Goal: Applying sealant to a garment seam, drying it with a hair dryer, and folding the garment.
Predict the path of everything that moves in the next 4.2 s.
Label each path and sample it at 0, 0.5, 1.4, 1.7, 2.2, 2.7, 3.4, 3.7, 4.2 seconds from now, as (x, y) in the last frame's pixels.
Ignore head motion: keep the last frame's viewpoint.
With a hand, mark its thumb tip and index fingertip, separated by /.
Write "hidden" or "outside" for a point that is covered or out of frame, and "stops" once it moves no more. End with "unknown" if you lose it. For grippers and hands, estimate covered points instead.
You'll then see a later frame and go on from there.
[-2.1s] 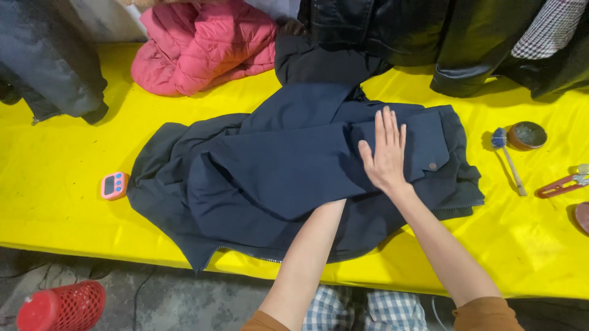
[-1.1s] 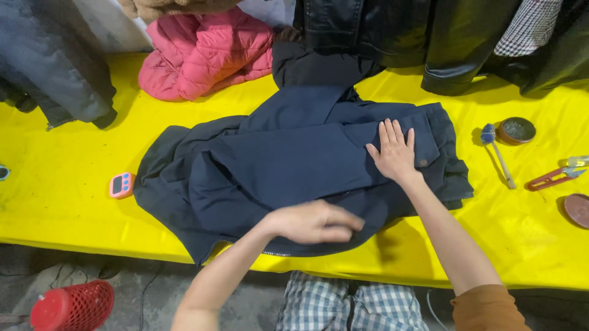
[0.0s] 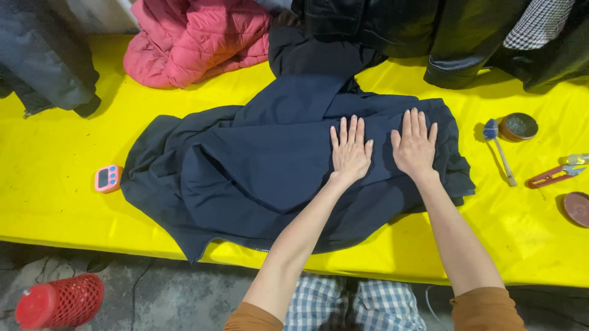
left hand: (372, 140)/(362, 118) (390, 142)/(382, 116) (364, 146)/(353, 121) (380, 140)/(372, 114) (383, 144)/(378, 119) (367, 140)/(365, 117) (369, 140)/(363, 114) (372, 147)/(364, 121) (391, 149)/(380, 124)
right hand: (390, 127)/(405, 108) (401, 125)/(405, 109) (372, 135)/(388, 111) (393, 126)/(414, 102) (394, 127)/(408, 105) (373, 142)/(380, 119) (380, 135)/(390, 110) (378, 142)/(386, 117) (393, 128)/(412, 106)

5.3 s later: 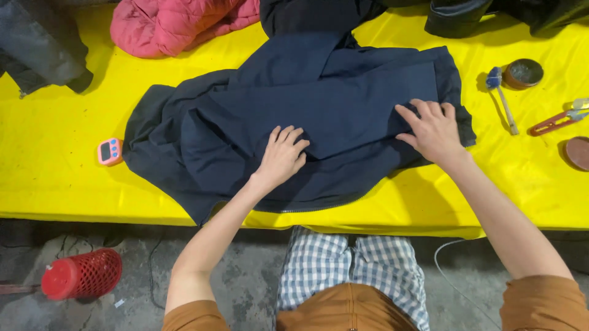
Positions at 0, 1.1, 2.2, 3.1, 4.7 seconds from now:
navy zip-up jacket: (299, 129) (297, 128) (292, 132) (294, 123) (303, 150)
left hand: (303, 154)/(307, 146) (289, 98)/(281, 104) (277, 94)/(272, 98) (250, 36)/(253, 28) (236, 215)/(255, 208)
right hand: (399, 138)/(401, 110) (423, 92)/(407, 87) (405, 131)/(402, 115) (484, 42)/(454, 22) (543, 107)/(506, 104)

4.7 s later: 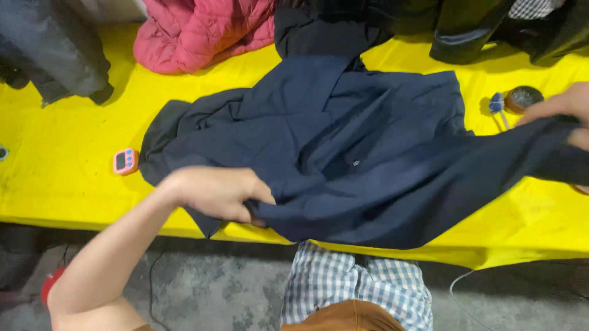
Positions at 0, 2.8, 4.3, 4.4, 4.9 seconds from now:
navy zip-up jacket: (322, 156) hidden (339, 140) (341, 140) (336, 138)

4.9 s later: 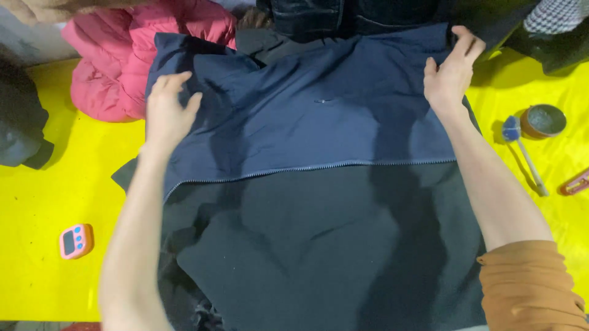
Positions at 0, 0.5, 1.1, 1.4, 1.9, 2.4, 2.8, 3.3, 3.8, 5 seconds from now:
navy zip-up jacket: (318, 179) (319, 176) (320, 174) (320, 174) (319, 171) (318, 132) (311, 136) (306, 142) (322, 187) (322, 149)
left hand: (198, 97)/(191, 77) (216, 96)/(194, 68) (158, 269)/(151, 231) outside/(165, 299) (103, 260)/(103, 265) (184, 142)/(178, 140) (166, 223)/(157, 200) (80, 243)/(62, 236) outside/(147, 314) (176, 159)/(172, 156)
right hand: (430, 57)/(449, 34) (438, 24)/(453, 19) (420, 232)/(414, 193) outside/(406, 292) (459, 272)/(432, 262) (408, 148)/(419, 156) (420, 182)/(427, 168) (428, 212)/(427, 209) outside (399, 177)/(395, 167)

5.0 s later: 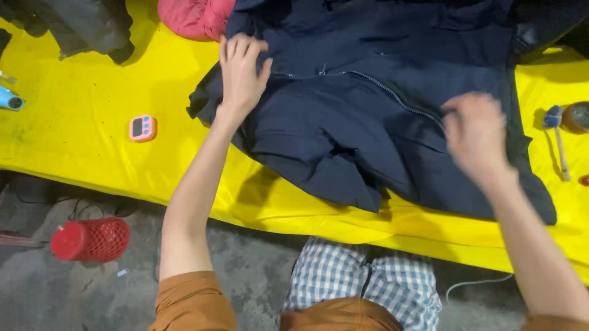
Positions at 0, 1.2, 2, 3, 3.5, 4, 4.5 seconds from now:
navy zip-up jacket: (373, 101) (365, 121) (362, 115) (363, 117) (364, 122) (363, 131) (363, 127)
left hand: (264, 58)/(263, 52) (226, 266)/(225, 257) (218, 99)/(208, 95) (210, 77)/(193, 81) (244, 33)/(225, 23) (243, 2)/outside outside
right hand: (451, 118)/(450, 110) (405, 151)/(409, 127) (527, 157)/(513, 140) (489, 111)/(514, 111) (497, 67)/(512, 66) (499, 9)/(520, 7) outside

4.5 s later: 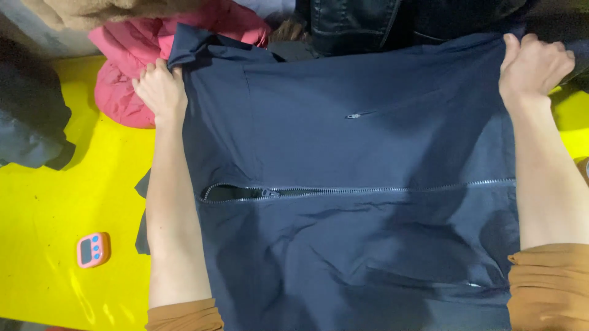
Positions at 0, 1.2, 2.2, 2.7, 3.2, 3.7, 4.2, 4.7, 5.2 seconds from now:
navy zip-up jacket: (350, 188) (354, 191) (361, 195) (350, 194) (351, 197) (352, 200) (349, 195) (361, 191) (354, 194)
left hand: (173, 64)/(163, 65) (345, 91)/(340, 64) (257, 175)/(250, 151) (232, 189)/(229, 157) (222, 216)/(214, 207) (190, 202)/(184, 203) (198, 212)/(198, 205) (232, 201)/(233, 180) (203, 162)/(209, 159)
right hand: (511, 33)/(530, 49) (522, 29)/(526, 33) (488, 166)/(491, 150) (508, 140)/(524, 130) (495, 185)/(501, 178) (490, 185)/(499, 175) (489, 186)/(499, 178) (306, 213)/(302, 204) (266, 200)/(266, 191)

